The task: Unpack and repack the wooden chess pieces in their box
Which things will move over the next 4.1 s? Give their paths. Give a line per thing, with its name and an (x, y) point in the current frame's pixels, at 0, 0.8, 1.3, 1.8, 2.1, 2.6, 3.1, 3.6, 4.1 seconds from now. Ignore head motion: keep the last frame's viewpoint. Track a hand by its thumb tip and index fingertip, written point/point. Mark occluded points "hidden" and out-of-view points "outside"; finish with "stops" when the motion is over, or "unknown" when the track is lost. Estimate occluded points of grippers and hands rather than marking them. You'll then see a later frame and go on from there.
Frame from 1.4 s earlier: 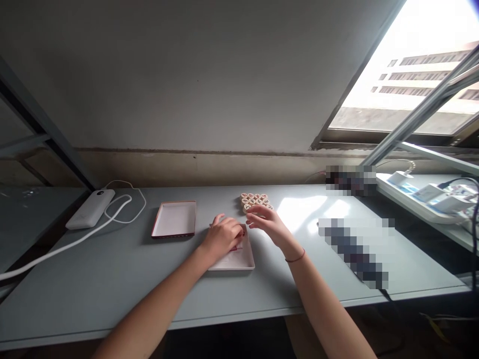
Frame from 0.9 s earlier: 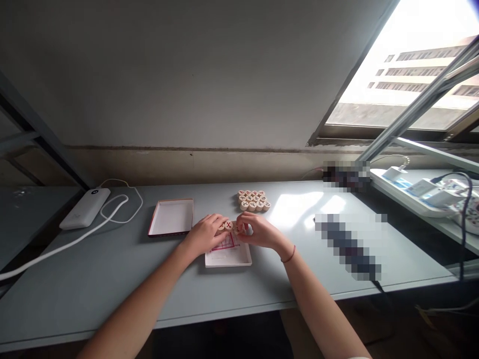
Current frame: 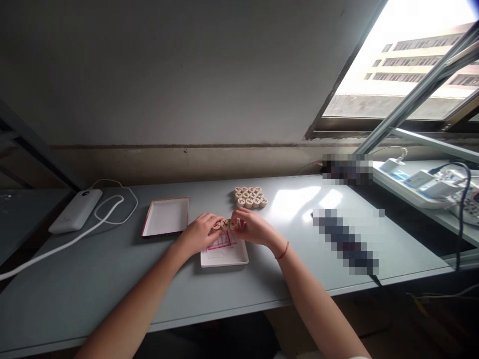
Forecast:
round wooden chess piece, red character: hidden hidden hidden (217, 207) (213, 223) (208, 237) (206, 232) stops
left hand: (220, 230)/(225, 221) (216, 229)/(225, 222) (217, 232)/(225, 222) (218, 217)/(220, 203) (220, 226)/(223, 217) (207, 241)/(209, 244) (208, 234)/(213, 229) (204, 231)/(212, 228) (203, 224)/(213, 225)
right hand: (240, 230)/(236, 227) (241, 212)/(238, 214) (237, 191)/(237, 188) (215, 207)/(218, 205) (220, 219)/(221, 215) (222, 217)/(222, 217) (215, 240)/(212, 240) stops

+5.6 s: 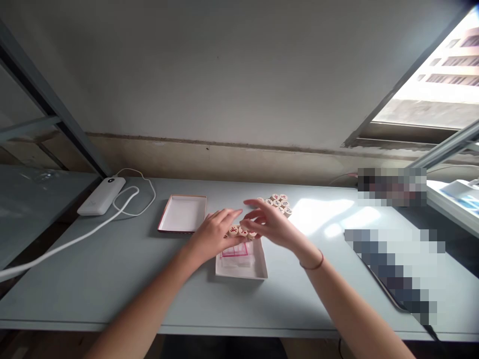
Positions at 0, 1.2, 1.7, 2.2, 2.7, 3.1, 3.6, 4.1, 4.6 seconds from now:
round wooden chess piece, red character: (244, 223) (235, 239) (234, 234) stops
round wooden chess piece, red character: hidden hidden hidden hidden (275, 193) (247, 218) (246, 236) (244, 234) (243, 234)
left hand: (245, 238)/(244, 216) (232, 241)/(236, 231) (227, 233)/(234, 226) (235, 239)/(234, 223) (237, 239)/(237, 218) (248, 230)/(250, 215) (246, 239)/(244, 239) (244, 243)/(241, 220) (242, 241)/(241, 223)
right hand: (245, 220)/(243, 203) (238, 244)/(233, 244) (237, 238)/(236, 240) (273, 194)/(272, 191) (272, 195)/(273, 191) (245, 223)/(245, 216) (265, 217)/(263, 212) (248, 240)/(247, 239) (273, 196)/(276, 194)

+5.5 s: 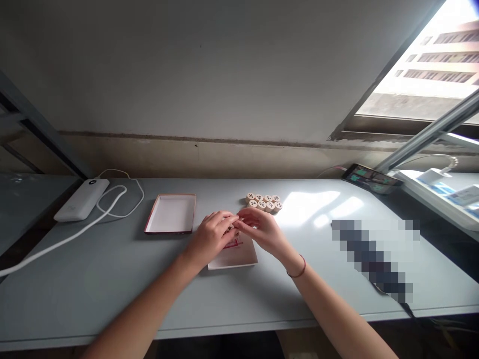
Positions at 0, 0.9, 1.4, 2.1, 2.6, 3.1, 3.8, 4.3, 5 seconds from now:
round wooden chess piece, red character: (239, 219) (245, 231) stops
round wooden chess piece, black character: (251, 197) (251, 197) (251, 197) (246, 197) (227, 216) (215, 250) (215, 248) stops
left hand: (235, 229)/(241, 219) (243, 237)/(243, 238) (219, 241)/(226, 218) (224, 232)/(224, 205) (227, 228)/(233, 217) (216, 251)/(217, 252) (204, 224)/(212, 227) (210, 227)/(218, 229) (209, 225)/(217, 227)
right hand: (235, 225)/(235, 222) (249, 228)/(246, 225) (248, 236)/(246, 239) (247, 199)/(244, 196) (232, 218)/(235, 216) (236, 229)/(236, 223) (215, 254)/(217, 254) (220, 246)/(221, 248) (254, 199)/(255, 197)

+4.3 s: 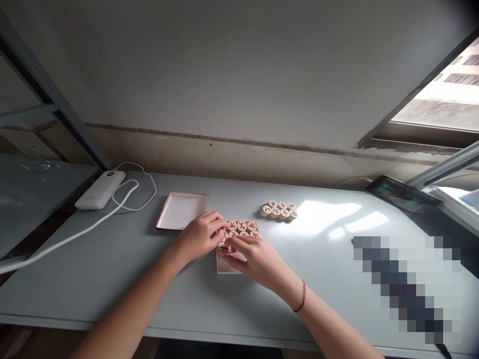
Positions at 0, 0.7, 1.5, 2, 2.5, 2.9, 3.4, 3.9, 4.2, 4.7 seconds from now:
round wooden chess piece, black character: (272, 203) (270, 199) (234, 236) (234, 249) stops
round wooden chess piece, black character: (281, 204) (281, 204) (281, 204) (281, 204) (281, 204) (280, 203) (279, 201) (252, 225) (246, 249) (251, 252)
left hand: (221, 228)/(229, 231) (221, 226)/(228, 229) (236, 241)/(240, 233) (231, 253)/(233, 250) (229, 262)/(243, 230) (228, 260)/(242, 231) (232, 255)/(238, 235) (256, 234)/(259, 224) (244, 249)/(249, 253) (245, 255)/(249, 245)
right hand: (231, 249)/(231, 251) (267, 203)/(268, 201) (247, 226)/(244, 224) (251, 244)/(246, 235) (240, 253)/(233, 253) (273, 205)/(272, 204) (276, 204)/(278, 205) (253, 227)/(248, 218) (268, 222)/(265, 221) (258, 251)/(255, 246)

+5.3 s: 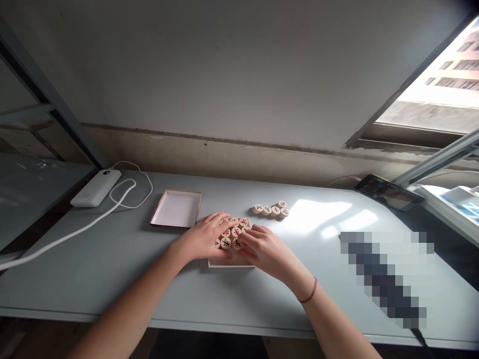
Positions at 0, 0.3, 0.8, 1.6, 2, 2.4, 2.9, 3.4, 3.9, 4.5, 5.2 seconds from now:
round wooden chess piece, black character: (282, 204) (280, 203) (278, 201) (267, 197) (267, 194) (243, 226) (252, 248) (251, 243) (249, 235) stops
round wooden chess piece, black character: (258, 209) (258, 209) (258, 209) (258, 209) (258, 209) (258, 209) (258, 209) (258, 209) (258, 209) (245, 208) (219, 247)
left hand: (228, 255)/(239, 224) (229, 254)/(239, 223) (229, 254)/(238, 223) (227, 255)/(238, 225) (234, 256)/(238, 222) (245, 235)/(245, 222) (250, 252)/(249, 254) (230, 270)/(240, 227) (228, 261)/(242, 222) (225, 226)/(231, 211) (216, 248)/(219, 250)
right hand: (242, 246)/(243, 251) (264, 209)/(266, 208) (276, 203)/(276, 203) (270, 198)/(265, 196) (265, 195)/(260, 193) (244, 228)/(246, 224) (268, 213)/(267, 213) (253, 250)/(250, 250) (255, 231)/(252, 227) (244, 214)/(242, 209) (235, 231)/(235, 225)

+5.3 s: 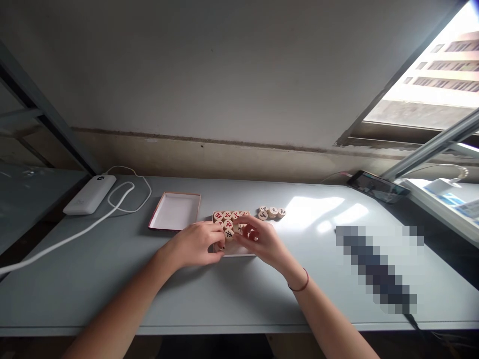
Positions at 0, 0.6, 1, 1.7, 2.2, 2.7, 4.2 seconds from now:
round wooden chess piece, black character: (263, 213) (263, 213) (263, 213) (263, 216) (260, 222) (249, 231) (230, 248)
left hand: (219, 251)/(220, 253) (210, 236)/(215, 239) (212, 233)/(218, 236) (220, 234)/(225, 239) (221, 235)/(226, 238) (235, 239)/(240, 222) (228, 255)/(229, 246)
right hand: (236, 235)/(234, 228) (224, 253)/(224, 249) (224, 254)/(221, 251) (261, 218)/(257, 214) (257, 227)/(255, 221) (247, 228)/(246, 228) (241, 240)/(243, 246)

